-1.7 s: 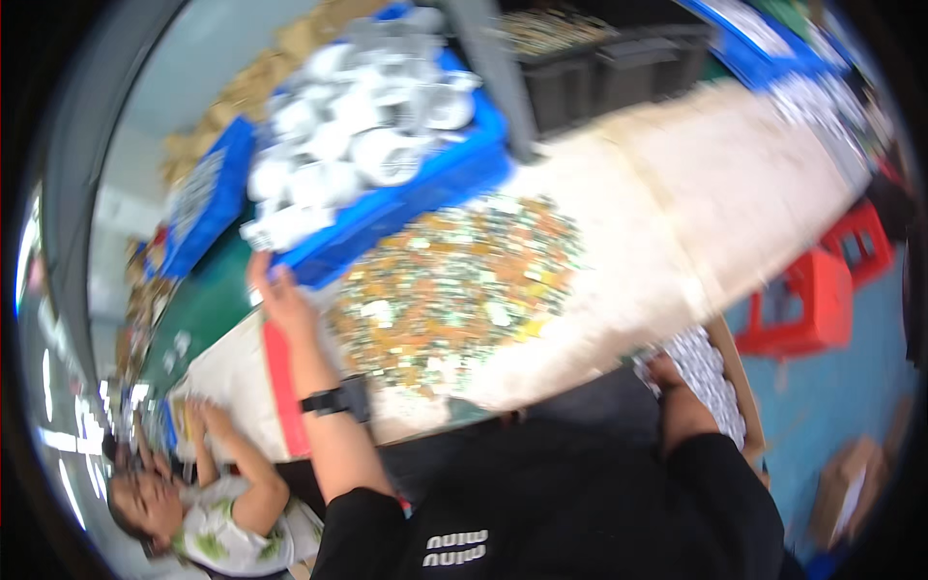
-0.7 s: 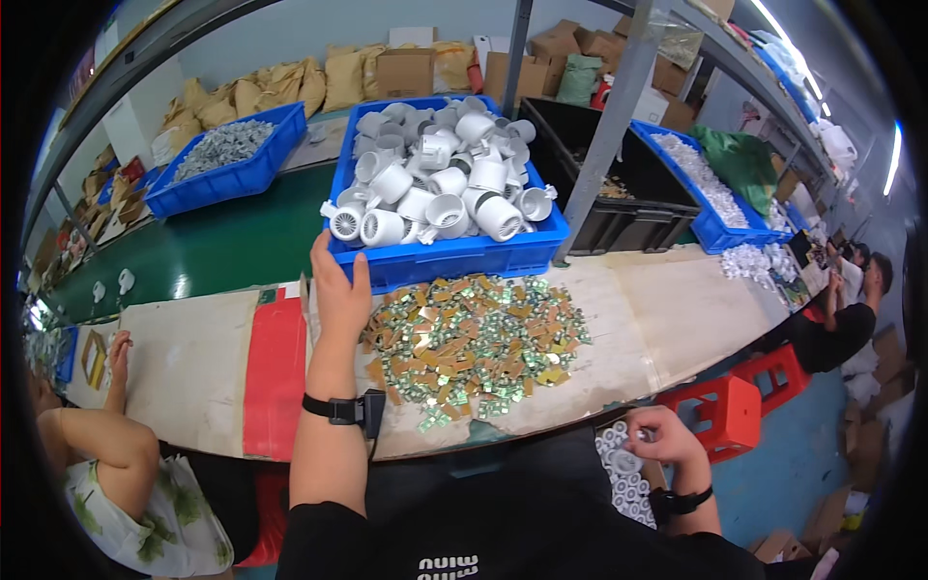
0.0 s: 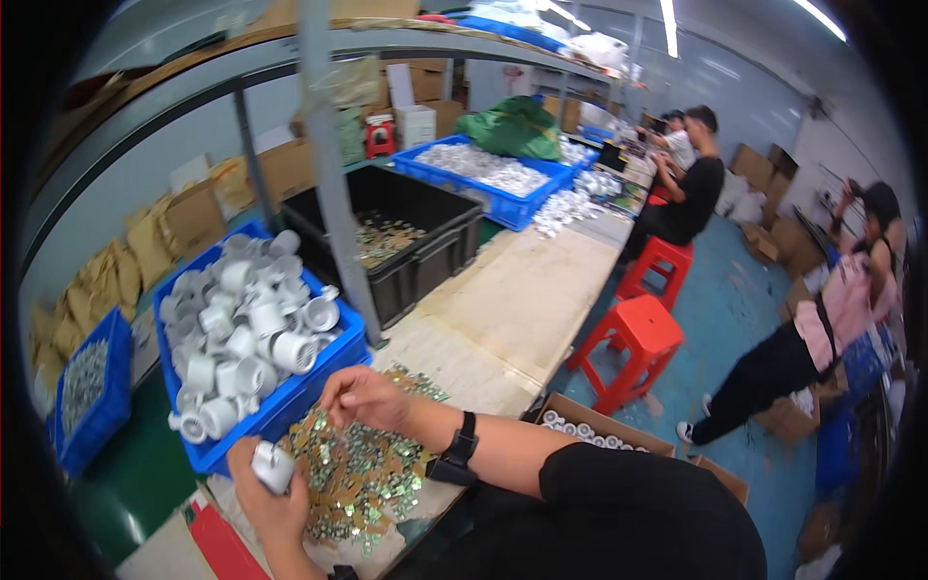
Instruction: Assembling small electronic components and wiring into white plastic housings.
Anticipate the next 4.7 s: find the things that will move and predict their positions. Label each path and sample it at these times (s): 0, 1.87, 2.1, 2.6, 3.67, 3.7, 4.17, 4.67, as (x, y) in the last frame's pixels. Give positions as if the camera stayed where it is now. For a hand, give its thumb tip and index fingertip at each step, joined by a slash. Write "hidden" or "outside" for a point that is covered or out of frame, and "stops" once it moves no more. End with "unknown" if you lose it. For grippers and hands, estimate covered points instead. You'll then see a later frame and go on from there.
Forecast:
white plastic housing with wires: (273, 467) (295, 452) (293, 428) (281, 440) (312, 436) (321, 426) (309, 434) (317, 442)
left hand: (296, 475)/(264, 448) (313, 477)/(278, 455) (306, 474)/(288, 453) (294, 469)/(289, 452) (313, 462)/(301, 446) (320, 462)/(309, 446) (327, 452)/(316, 442) (329, 470)/(313, 452)
right hand: (342, 395)/(327, 405) (298, 470)/(284, 440) (296, 447)/(288, 422) (299, 455)/(282, 422) (330, 456)/(303, 423) (334, 445)/(311, 423) (338, 421)/(311, 394) (320, 412)/(315, 440)

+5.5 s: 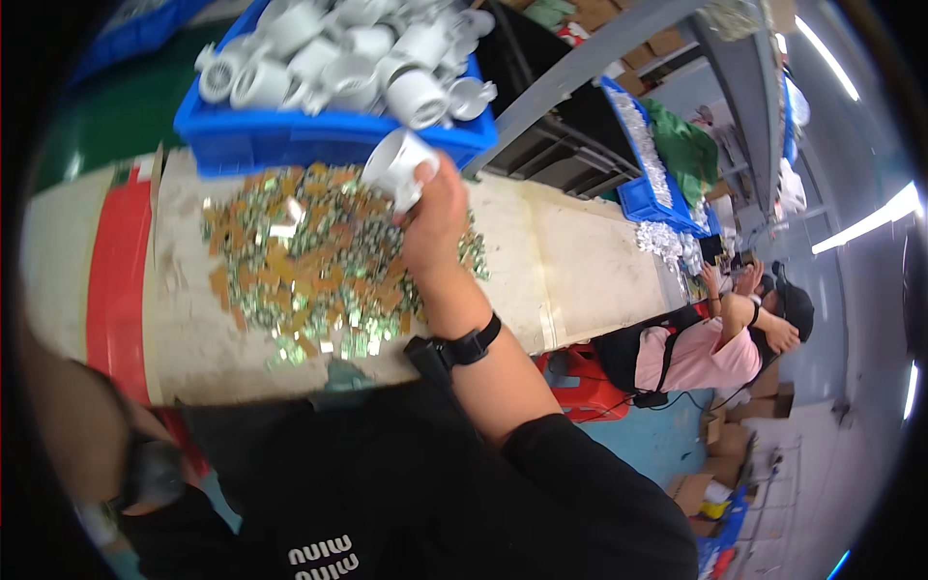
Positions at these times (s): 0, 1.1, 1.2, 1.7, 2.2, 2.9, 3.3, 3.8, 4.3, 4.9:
white plastic housing with wires: (399, 167) (352, 121) (314, 150) (323, 155) (319, 180) (326, 190) (313, 181) (284, 181) (271, 184) (260, 190)
right hand: (281, 149)/(255, 147) (346, 138)/(361, 108) (335, 151)/(325, 145) (348, 154)/(337, 140) (340, 178)/(342, 153) (343, 194)/(326, 160) (335, 199)/(339, 151) (308, 207)/(316, 157) (280, 213)/(305, 150) (272, 198)/(278, 157)

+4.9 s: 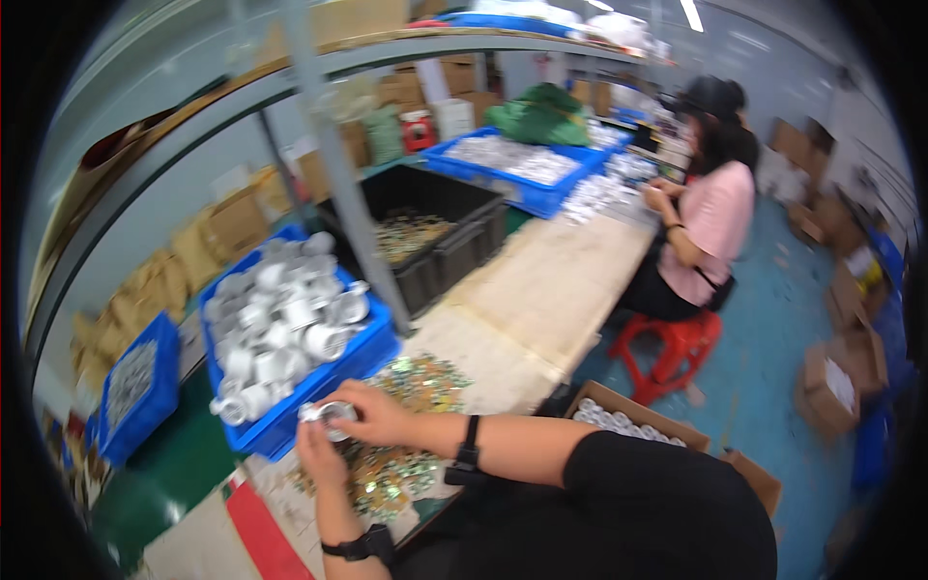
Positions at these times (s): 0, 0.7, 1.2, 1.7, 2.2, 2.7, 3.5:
white plastic housing with wires: (332, 419) (331, 417) (292, 434) (293, 434) (301, 426) (309, 428) (291, 432)
left hand: (319, 421)/(322, 408) (321, 426)/(310, 395) (267, 434)/(278, 412) (279, 432)/(280, 411) (293, 425)/(287, 409) (314, 423)/(305, 410) (279, 429)/(275, 412)
right hand: (337, 420)/(326, 400) (342, 395)/(344, 391) (377, 402)/(376, 397) (353, 419)/(359, 415) (370, 405)/(369, 382) (417, 485)/(423, 400) (373, 495)/(346, 445)

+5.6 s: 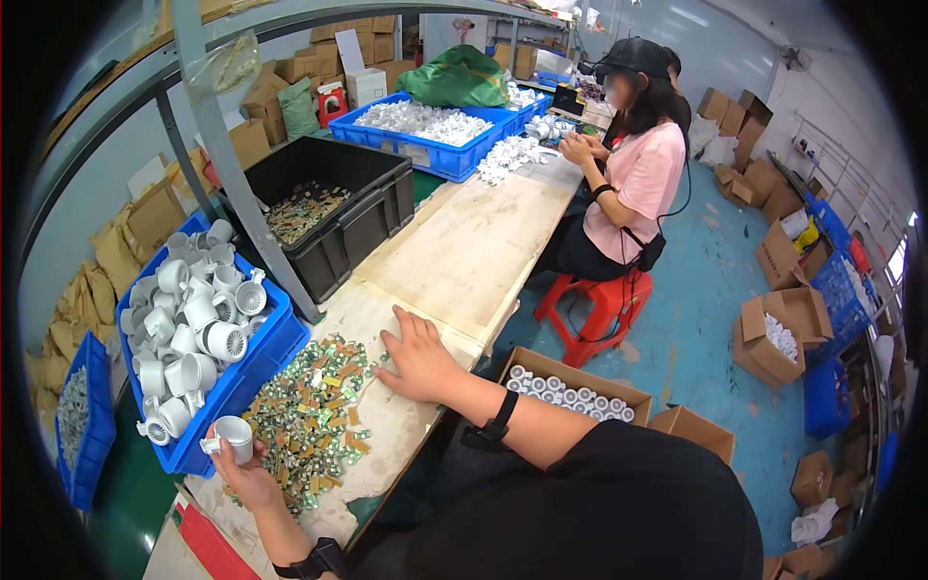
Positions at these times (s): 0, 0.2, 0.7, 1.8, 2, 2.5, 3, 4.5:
white plastic housing with wires: (232, 439) (234, 439) (231, 437) (263, 424) (266, 422) (287, 459) (308, 455) (275, 446)
left hand: (217, 441)/(215, 420) (219, 439)/(217, 420) (224, 432)/(214, 422) (276, 433)/(249, 406) (278, 427)/(250, 401) (267, 453)/(252, 408) (277, 422)/(281, 406) (274, 425)/(270, 426)
right hand: (380, 371)/(389, 334) (381, 371)/(387, 333) (380, 370)/(387, 331) (294, 428)/(255, 390) (290, 435)/(252, 395) (301, 453)/(256, 390) (405, 349)/(403, 345) (287, 410)/(290, 416)

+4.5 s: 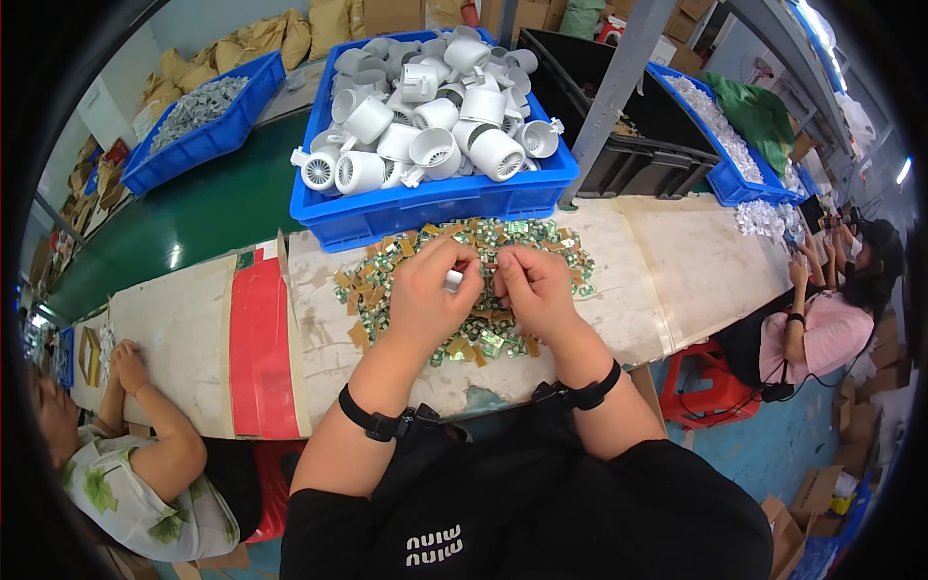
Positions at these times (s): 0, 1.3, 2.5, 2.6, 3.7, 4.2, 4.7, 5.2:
white plastic housing with wires: (368, 119) (368, 119) (407, 234) (411, 235) (450, 236) (444, 237) (465, 248) (505, 241)
left hand: (474, 263)/(469, 261) (211, 306)/(177, 294) (443, 251)/(423, 218) (447, 251)/(426, 220) (460, 259)/(446, 216) (452, 255)/(443, 214) (474, 268)/(468, 225) (492, 264)/(491, 217)
right hand: (499, 260)/(492, 267) (465, 296)/(470, 295) (469, 266)/(475, 264) (474, 263)/(479, 259) (489, 241)/(482, 238) (491, 241)/(486, 240) (709, 239)/(734, 243) (526, 259)/(536, 199)

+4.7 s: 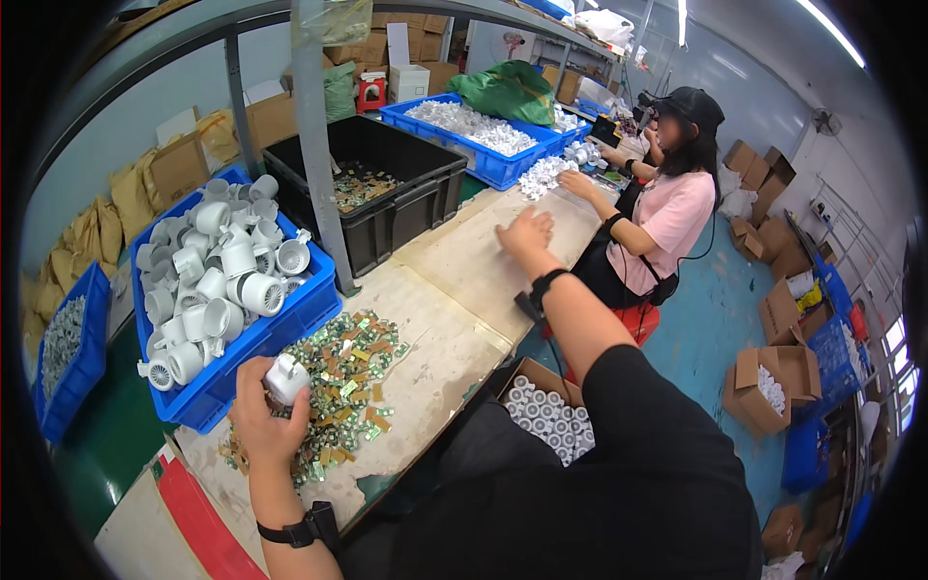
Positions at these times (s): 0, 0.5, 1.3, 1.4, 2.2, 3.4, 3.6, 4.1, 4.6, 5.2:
white plastic housing with wires: (286, 380) (303, 361) (306, 380) (300, 388) (324, 420) (295, 402) (294, 402) (292, 404) (283, 403) hidden
small green circuit board: hidden hidden hidden hidden hidden (315, 369) (313, 367) (307, 375) (294, 377) hidden
left hand: (299, 392)/(272, 363) (308, 381)/(287, 345) (323, 389)/(298, 358) (320, 386)/(296, 360) (297, 378)/(314, 371) (303, 383)/(300, 382) (301, 383)/(300, 383) (300, 386)/(297, 386) (286, 389)/(285, 389) (184, 507)/(151, 497)
right hand: (504, 226)/(530, 212) (326, 363)/(305, 313) (325, 379)/(302, 350) (323, 386)/(300, 358) (420, 353)/(409, 345) (318, 367)/(319, 362) (317, 367)/(316, 365) (317, 376)/(309, 374) (305, 382)/(297, 375) (305, 388)/(292, 378)

